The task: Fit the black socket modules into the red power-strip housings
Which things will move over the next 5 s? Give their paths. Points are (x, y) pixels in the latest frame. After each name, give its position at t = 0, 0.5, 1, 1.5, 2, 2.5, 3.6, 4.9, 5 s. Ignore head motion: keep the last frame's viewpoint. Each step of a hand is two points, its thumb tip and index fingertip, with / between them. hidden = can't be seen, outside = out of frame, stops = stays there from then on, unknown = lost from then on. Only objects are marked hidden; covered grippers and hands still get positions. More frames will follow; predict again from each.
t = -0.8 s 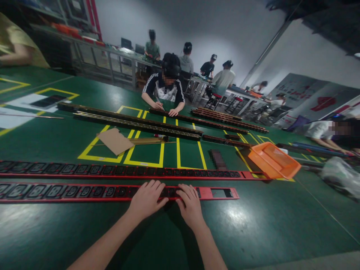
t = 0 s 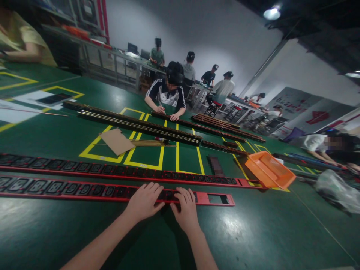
left hand: (162, 201)/(163, 189) (162, 200)/(163, 189) (161, 200)/(163, 189) (162, 200)/(163, 189) (158, 200)/(163, 189) (161, 198)/(160, 188) (157, 196)/(155, 186) (159, 201)/(159, 188) (159, 201)/(160, 188)
right hand: (174, 203)/(174, 197) (172, 202)/(166, 194) (173, 202)/(166, 194) (172, 202)/(165, 194) (170, 202)/(165, 195) (178, 202)/(171, 194) (171, 202)/(165, 190) (177, 199)/(172, 190) (176, 199)/(172, 190)

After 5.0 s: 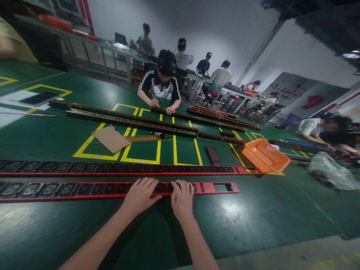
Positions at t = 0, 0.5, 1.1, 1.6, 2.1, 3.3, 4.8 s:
red power-strip housing with black sockets: (115, 189) (120, 186) stops
right hand: (176, 190)/(171, 182) (186, 188)/(180, 180) (180, 192)/(174, 180) (178, 192)/(172, 180) (178, 192)/(171, 183) (170, 196)/(163, 182) (170, 195)/(163, 183)

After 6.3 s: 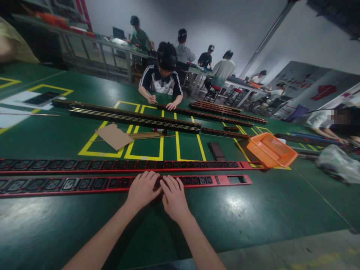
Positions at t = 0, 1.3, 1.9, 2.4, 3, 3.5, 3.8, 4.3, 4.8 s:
red power-strip housing with black sockets: (127, 183) (125, 183) (125, 182) (132, 181) stops
left hand: (161, 184)/(159, 176) (161, 184)/(159, 177) (149, 187)/(147, 176) (147, 187)/(144, 176) (152, 185)/(149, 175) stops
right hand: (166, 193)/(159, 181) (166, 193)/(158, 181) (165, 192)/(159, 180) (169, 188)/(165, 178) (168, 190)/(162, 178) (167, 190)/(161, 177) (167, 190)/(161, 178) (160, 191)/(159, 177) (153, 193)/(151, 178)

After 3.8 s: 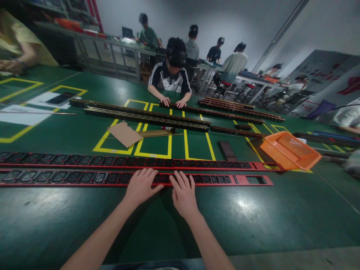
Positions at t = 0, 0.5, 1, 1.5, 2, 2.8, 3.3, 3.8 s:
red power-strip housing with black sockets: (144, 178) (143, 178) (143, 179) (144, 179) (144, 179) (150, 178) stops
left hand: (162, 184)/(158, 173) (161, 184)/(158, 173) (161, 183)/(159, 173) (161, 183)/(158, 174) (147, 184)/(146, 173) (154, 183)/(151, 173) stops
right hand: (176, 189)/(170, 176) (170, 190)/(168, 175) (162, 191)/(161, 176) (163, 191)/(161, 176) (163, 191)/(161, 177) (175, 184)/(173, 175) (172, 189)/(167, 175) (171, 188)/(166, 176)

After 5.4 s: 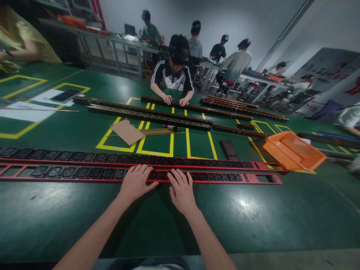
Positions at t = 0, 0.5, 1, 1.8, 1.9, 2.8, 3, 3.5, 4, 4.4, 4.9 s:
right hand: (173, 186)/(167, 173) (173, 186)/(167, 174) (172, 186)/(167, 173) (171, 185)/(166, 173) (171, 185)/(166, 174) (160, 185)/(158, 172) stops

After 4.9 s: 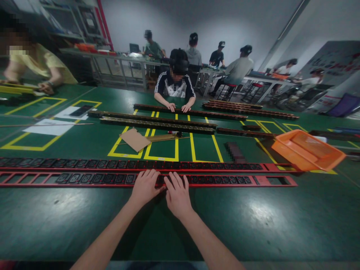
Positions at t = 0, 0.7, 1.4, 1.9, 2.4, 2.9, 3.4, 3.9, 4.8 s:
red power-strip housing with black sockets: (165, 180) (175, 181) (181, 181) stops
left hand: (164, 185)/(161, 176) (169, 183)/(170, 176) (167, 188)/(164, 177) (167, 187)/(163, 176) (167, 187)/(163, 176) (167, 186)/(164, 176) stops
right hand: (168, 191)/(165, 178) (175, 192)/(170, 178) (186, 190)/(181, 180) (187, 190)/(180, 180) (186, 190)/(180, 180) (185, 193)/(178, 183) stops

